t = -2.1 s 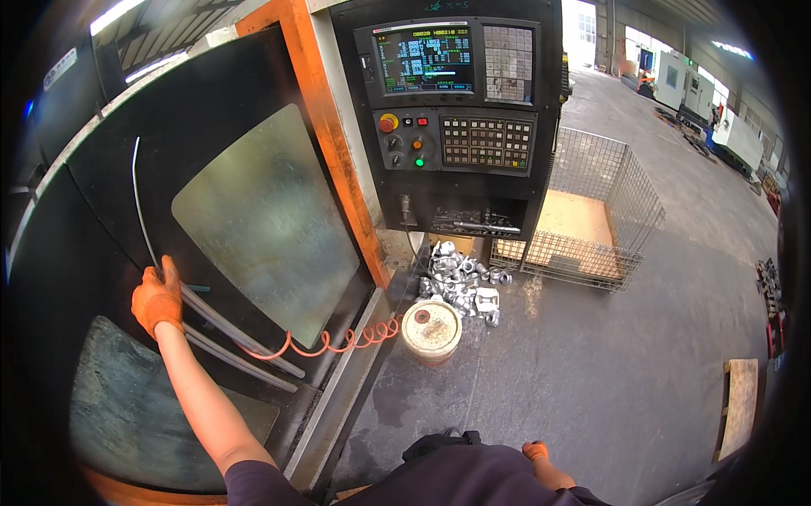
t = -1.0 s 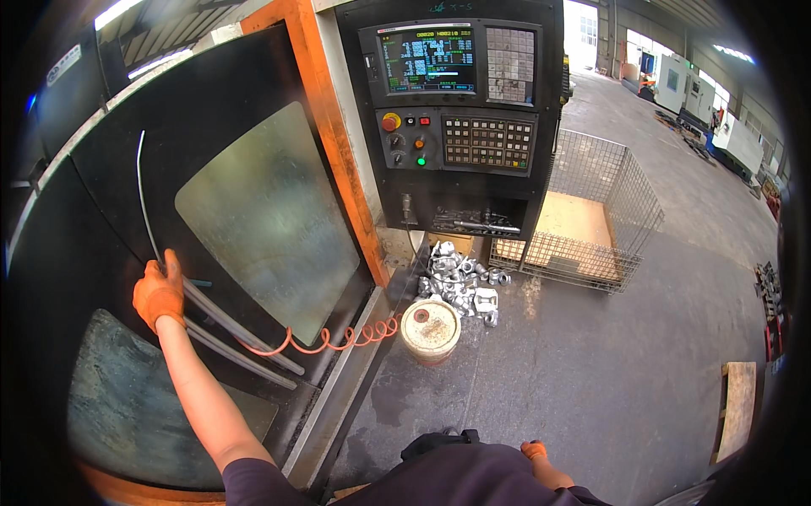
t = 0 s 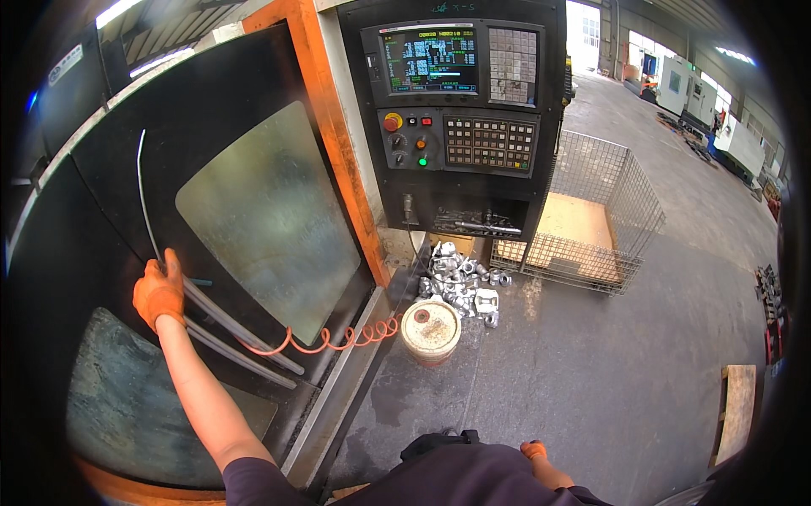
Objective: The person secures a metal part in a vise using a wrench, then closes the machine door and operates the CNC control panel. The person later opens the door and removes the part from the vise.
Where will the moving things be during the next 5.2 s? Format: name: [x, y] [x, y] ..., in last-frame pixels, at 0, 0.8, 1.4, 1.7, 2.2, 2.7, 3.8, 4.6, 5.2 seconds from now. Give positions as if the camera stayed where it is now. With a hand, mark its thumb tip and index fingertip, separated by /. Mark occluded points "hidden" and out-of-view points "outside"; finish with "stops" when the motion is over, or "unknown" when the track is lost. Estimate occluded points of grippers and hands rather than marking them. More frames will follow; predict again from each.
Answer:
black sliding machine door with window: [127, 382] [127, 382] [127, 382] [127, 382] [127, 382] [126, 381] [109, 372] [109, 366] [114, 356]
black sliding machine door with window: [255, 215] [255, 215] [255, 215] [255, 215] [255, 215] [255, 215] [255, 215] [291, 184] [281, 190]
left hand: [169, 251]/[159, 271] [169, 252]/[159, 272] [169, 251]/[159, 271] [169, 251]/[159, 271] [169, 252]/[159, 272] [178, 269]/[163, 275] [141, 294]/[154, 307] [122, 293]/[155, 308] [131, 277]/[163, 293]
right hand: [523, 443]/[530, 445] [523, 444]/[530, 444] [523, 443]/[530, 445] [523, 443]/[530, 444] [523, 443]/[530, 444] [522, 444]/[529, 445] [387, 353]/[388, 346] [251, 297]/[258, 292] [252, 301]/[259, 295]

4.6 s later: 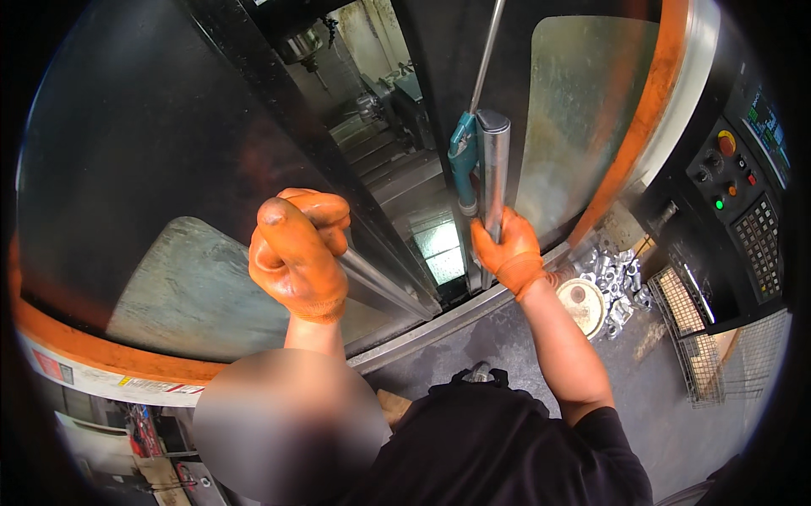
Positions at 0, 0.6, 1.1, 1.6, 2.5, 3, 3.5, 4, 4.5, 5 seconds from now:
black sliding machine door with window: [203, 247] [219, 231] [224, 230] [225, 229] [211, 241] [223, 262] stops
black sliding machine door with window: [577, 101] [567, 99] [562, 106] [561, 107] [573, 93] [577, 123] stops
left hand: [264, 205]/[334, 231] [300, 176]/[365, 211] [298, 176]/[368, 204] [298, 176]/[363, 199] [305, 171]/[342, 204] [381, 154]/[377, 143] [392, 169]/[389, 136] [365, 185]/[399, 132] [362, 187]/[394, 135] [372, 182]/[395, 134]
right hand: [477, 224]/[485, 217] [473, 228]/[482, 220] [473, 228]/[480, 221] [472, 227]/[482, 219] [430, 260]/[437, 229] [445, 282]/[451, 247] [561, 401]/[571, 392] [519, 475]/[520, 474] [555, 449]/[554, 450] [547, 455]/[545, 452]

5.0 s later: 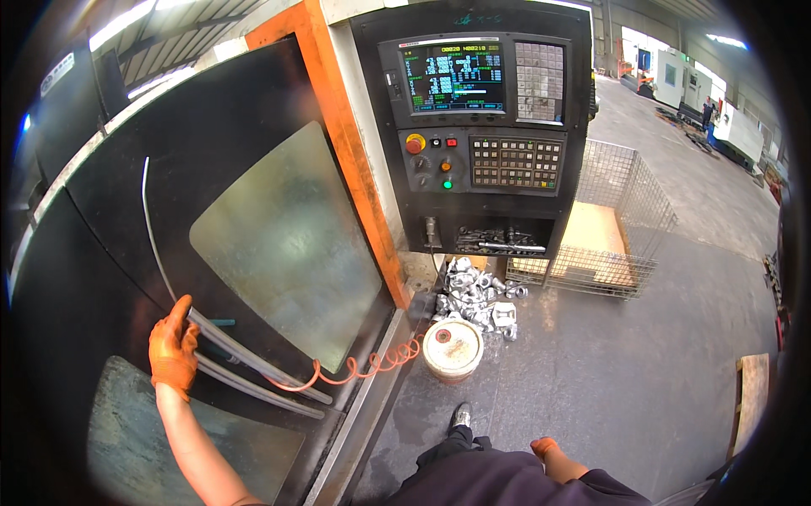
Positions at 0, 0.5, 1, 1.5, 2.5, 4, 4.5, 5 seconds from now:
black sliding machine door with window: [142, 419] [142, 419] [142, 419] [142, 411] [138, 398] stops
left hand: [189, 332]/[186, 301] [205, 321]/[193, 293] [198, 327]/[200, 294] [199, 332]/[210, 302] [181, 305]/[184, 282] [181, 300]/[183, 274] stops
right hand: [536, 450]/[534, 450] [534, 452]/[537, 455] [529, 453]/[533, 452] [517, 435]/[522, 438] [520, 447]/[525, 449] [506, 432]/[509, 436] stops

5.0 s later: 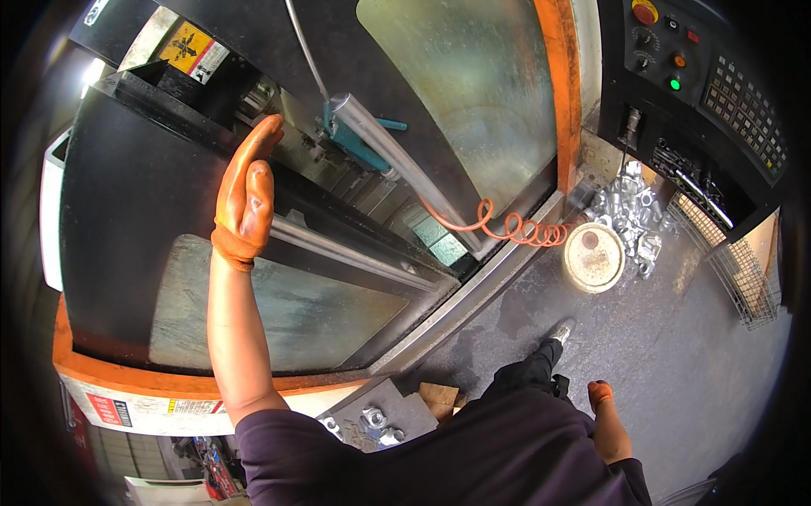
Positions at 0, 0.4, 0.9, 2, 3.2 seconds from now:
black sliding machine door with window: [213, 272] [211, 272] [209, 272] [201, 282] [174, 287]
black sliding machine door with window: [450, 81] [450, 81] [450, 81] [441, 38] [480, 21]
right hand: [589, 383]/[589, 385] [589, 383]/[587, 386] [587, 384]/[588, 387] [432, 210]/[455, 174] [479, 111]/[492, 105]

